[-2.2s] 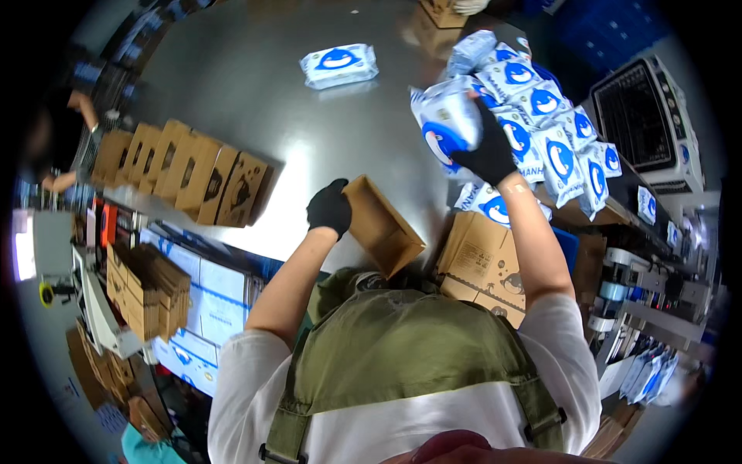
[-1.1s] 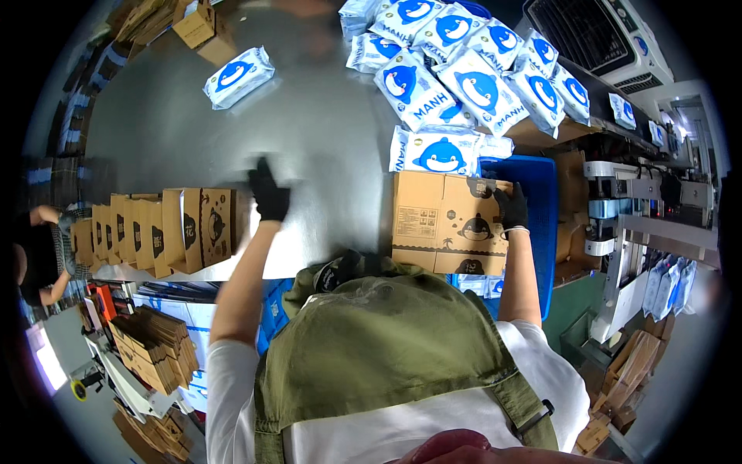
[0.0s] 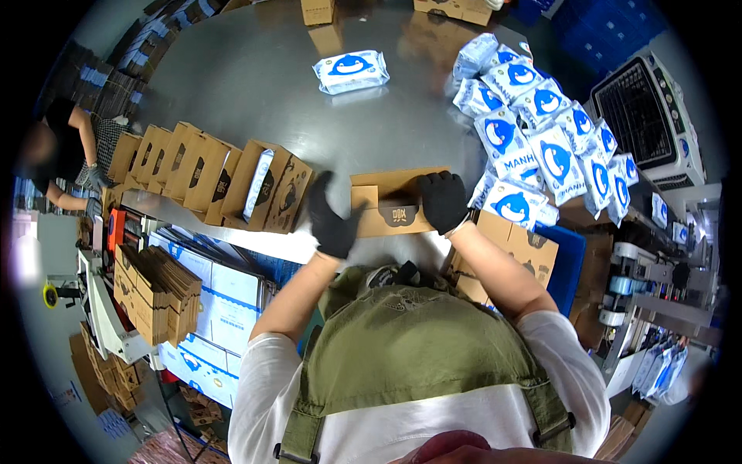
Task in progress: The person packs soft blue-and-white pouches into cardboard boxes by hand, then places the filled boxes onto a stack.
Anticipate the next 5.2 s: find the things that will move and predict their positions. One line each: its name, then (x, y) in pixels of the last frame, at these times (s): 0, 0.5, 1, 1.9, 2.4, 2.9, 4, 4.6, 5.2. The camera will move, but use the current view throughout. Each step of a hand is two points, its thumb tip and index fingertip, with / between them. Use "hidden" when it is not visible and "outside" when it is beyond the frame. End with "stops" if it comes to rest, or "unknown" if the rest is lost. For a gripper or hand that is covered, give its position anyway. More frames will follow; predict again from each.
brown printed cardboard box: (397, 203) (401, 211) (411, 227) (384, 210) (311, 186) stops
brown printed cardboard box: (516, 255) (516, 255) (516, 255) (516, 255) (510, 264) (487, 187) (428, 201) (429, 218) (432, 231)
blue-and-white pouch: (507, 143) (507, 143) (512, 127) (391, 212) (305, 183) stops
blue-and-white pouch: (558, 165) (558, 165) (558, 165) (558, 165) (558, 165) (558, 165) (558, 165) (522, 125) (420, 226)
left hand: (369, 205)/(343, 174) (374, 206)/(374, 204) (382, 201)/(376, 187) (366, 240)/(363, 225) (485, 247)/(465, 229) (402, 177)/(402, 157) (381, 200)/(380, 189) (371, 194)/(371, 182) (399, 195)/(402, 182)
right hand: (425, 191)/(423, 185) (417, 195)/(419, 187) (492, 134)/(501, 115) (499, 213)/(496, 199) (539, 244)/(545, 244) (514, 182)/(512, 173) (428, 196)/(436, 184) (520, 155)/(534, 116) (428, 232)/(429, 219)

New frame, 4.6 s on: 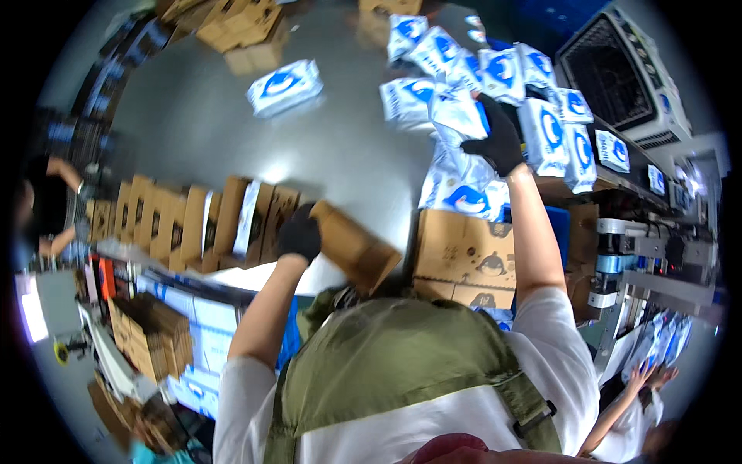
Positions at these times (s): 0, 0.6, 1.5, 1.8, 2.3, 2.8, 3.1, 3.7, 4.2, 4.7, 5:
brown printed cardboard box: (203, 227) (203, 227) (203, 227) (203, 227) (203, 227) (203, 227) (119, 209) (131, 195) stops
brown printed cardboard box: (255, 220) (255, 220) (255, 220) (255, 220) (255, 220) (255, 220) (141, 198) (167, 198) stops
brown printed cardboard box: (354, 246) (365, 246) (379, 250) (370, 254) (352, 256) (223, 201) (171, 190) (183, 200) stops
brown printed cardboard box: (466, 258) (466, 258) (466, 258) (466, 258) (466, 258) (466, 258) (466, 258) (470, 265) (389, 220) (321, 224) (333, 217)
brown printed cardboard box: (172, 225) (172, 225) (172, 225) (172, 225) (172, 225) (172, 225) (109, 212) hidden hidden hidden hidden
brown printed cardboard box: (151, 215) (151, 215) (151, 215) (151, 215) (151, 215) (151, 215) (93, 215) hidden hidden hidden hidden
blue-and-white pouch: (459, 116) (363, 243) (365, 241) (368, 248) (352, 277) (215, 207) (153, 200) hidden hidden hidden hidden
left hand: (314, 216)/(313, 203) (342, 212)/(345, 197) (342, 231)/(335, 223) (348, 220)/(344, 218) (360, 226)/(357, 219) (229, 304)/(223, 295) (219, 294)/(215, 288) (432, 239)/(417, 222) (298, 188)/(300, 174) (308, 234)/(284, 197) (331, 244)/(311, 212)
right hand: (465, 149)/(476, 100) (371, 250)/(374, 233) (405, 252)/(397, 220) (401, 264)/(391, 230) (363, 277)/(363, 248) (221, 231)/(227, 215) (169, 206)/(171, 207) (510, 239)/(521, 229) (445, 197)/(439, 194) (350, 243)/(361, 234) (350, 208)/(352, 202)

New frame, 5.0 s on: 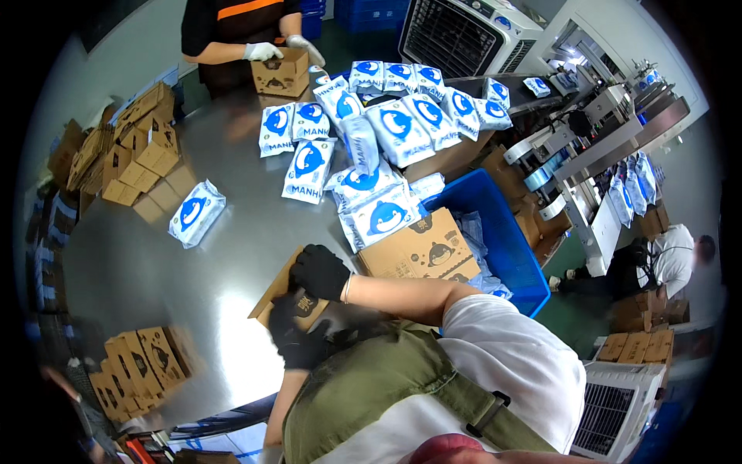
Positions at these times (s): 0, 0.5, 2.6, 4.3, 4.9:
brown printed cardboard box: (292, 296) (306, 313) (175, 358) stops
brown printed cardboard box: (422, 253) (422, 253) (412, 266) (309, 289) (314, 319)
left hand: (305, 319)/(274, 303) (279, 308)/(274, 299) (376, 278)/(360, 273) (297, 318)/(300, 310) (278, 311)/(265, 303)
right hand: (302, 282)/(300, 277) (299, 292)/(295, 270) (438, 213)/(444, 208) (311, 288)/(307, 246) (387, 136)/(399, 110)

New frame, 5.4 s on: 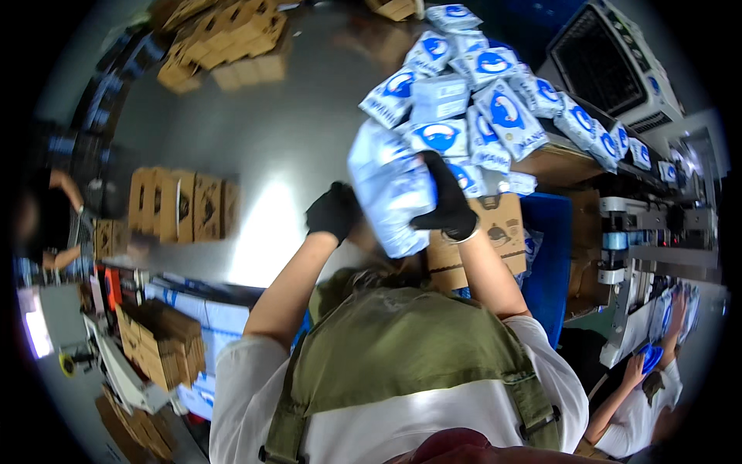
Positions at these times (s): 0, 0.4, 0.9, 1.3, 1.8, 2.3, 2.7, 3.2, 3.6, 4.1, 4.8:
brown printed cardboard box: (371, 238) (370, 231) (358, 233) (230, 218) (214, 218) stops
brown printed cardboard box: (481, 241) (481, 241) (481, 241) (465, 238) (477, 245) (334, 230) (341, 212) (347, 237) (348, 248) (362, 229) (309, 210)
blue-and-white pouch: (392, 188) (320, 291) (356, 238) (207, 199) (204, 208) (200, 217) stops
blue-and-white pouch: hidden hidden (453, 119) (453, 119) (453, 119) (453, 119) (453, 119) (453, 119) (440, 109) (403, 190) (306, 206)
left hand: (350, 203)/(342, 192) (350, 217)/(341, 197) (371, 270)/(377, 254) (219, 217)/(216, 218) (430, 210)/(427, 212) (306, 244)/(291, 205) (354, 236)/(332, 210) (300, 219)/(297, 210) (315, 214)/(308, 210) (338, 198)/(336, 197) (301, 238)/(297, 237)
right hand: (407, 224)/(418, 159) (350, 283)/(338, 261) (351, 230)/(348, 222) (503, 203)/(519, 202) (531, 215)/(527, 217) (359, 217)/(368, 195) (364, 202)/(361, 192) (351, 219)/(350, 211) (434, 126)/(444, 92) (440, 185)/(411, 163) (465, 179)/(463, 162)

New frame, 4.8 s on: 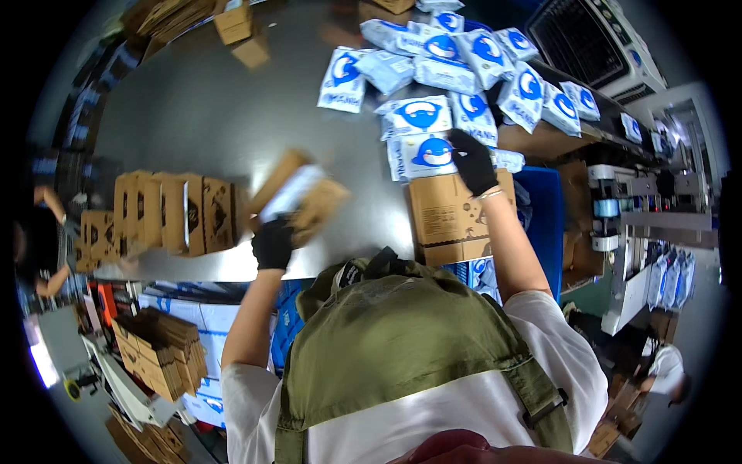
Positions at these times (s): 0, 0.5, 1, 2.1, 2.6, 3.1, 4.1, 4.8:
brown printed cardboard box: (296, 197) (154, 204) stops
brown printed cardboard box: (458, 217) (463, 214) (479, 208) (348, 186) (351, 213) (360, 211) (241, 208) (196, 191)
brown printed cardboard box: hidden hidden hidden (484, 204) (484, 204) (484, 204) (467, 216) (470, 215)
blue-and-white pouch: (292, 193) hidden hidden (203, 214) hidden hidden hidden hidden
blue-and-white pouch: hidden (521, 96) (521, 96) (521, 96) (521, 94) (431, 138) hidden hidden
left hand: (290, 227)/(285, 226) (431, 210)/(420, 212) (431, 187)/(425, 186) (309, 212)/(318, 200) (308, 201)/(303, 196) (315, 188)/(311, 186) (233, 232)/(213, 232) (436, 204)/(431, 211)
right hand: (452, 153)/(448, 136) (490, 184)/(498, 185) (529, 185)/(528, 182) (389, 164)/(389, 149) (483, 82)/(515, 70) (437, 177)/(457, 118) (499, 178)/(515, 176) (511, 189)/(520, 190)

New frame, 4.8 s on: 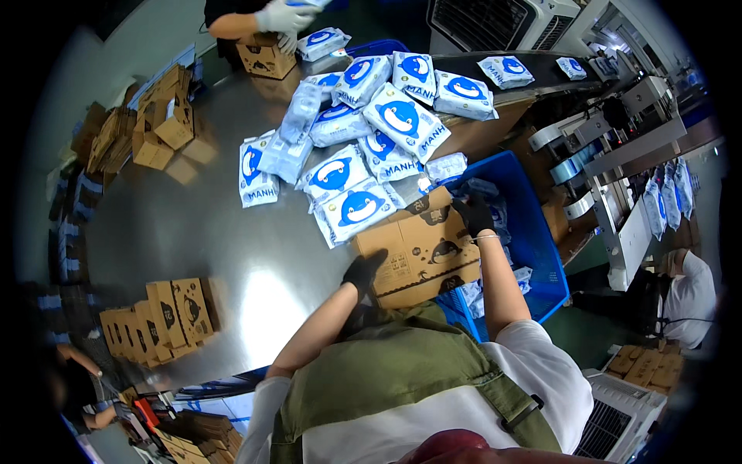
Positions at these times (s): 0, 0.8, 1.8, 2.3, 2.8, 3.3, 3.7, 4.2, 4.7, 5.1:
brown printed cardboard box: (156, 325) (156, 325) (156, 325) (156, 325) (156, 325) (156, 325) (156, 325) (156, 325) (156, 325) (112, 342)
brown printed cardboard box: (182, 311) (182, 311) (182, 311) (182, 311) (182, 311) (182, 311) (182, 311) (182, 311) (182, 311) (118, 333)
brown printed cardboard box: (417, 249) (314, 294) (275, 281) (297, 288) (306, 299) (300, 301) (294, 303) (262, 313) (170, 313) (143, 326)
brown printed cardboard box: hidden hidden (346, 269) (346, 269) (346, 269) (346, 269) (346, 269) (347, 290) (332, 282) (334, 291)
blue-and-white pouch: (406, 122) (406, 122) (406, 122) (406, 122) (374, 114) (268, 342) (298, 365) (252, 320) (140, 322) hidden
left hand: (384, 250)/(386, 255) (267, 286)/(258, 289) (272, 282)/(241, 275) (297, 298)/(289, 287) (274, 285)/(263, 277) (302, 286)/(301, 272) (295, 302)/(272, 288) (282, 322)/(278, 325) (172, 312)/(163, 310) (139, 328)/(128, 331)
right hand: (453, 203)/(465, 197) (349, 241)/(361, 207) (298, 257)/(295, 251) (295, 272)/(294, 256) (389, 132)/(391, 97) (329, 320)/(289, 285) (330, 320)/(298, 295) (357, 258)/(361, 219) (351, 269)/(352, 237) (353, 273)/(350, 261)

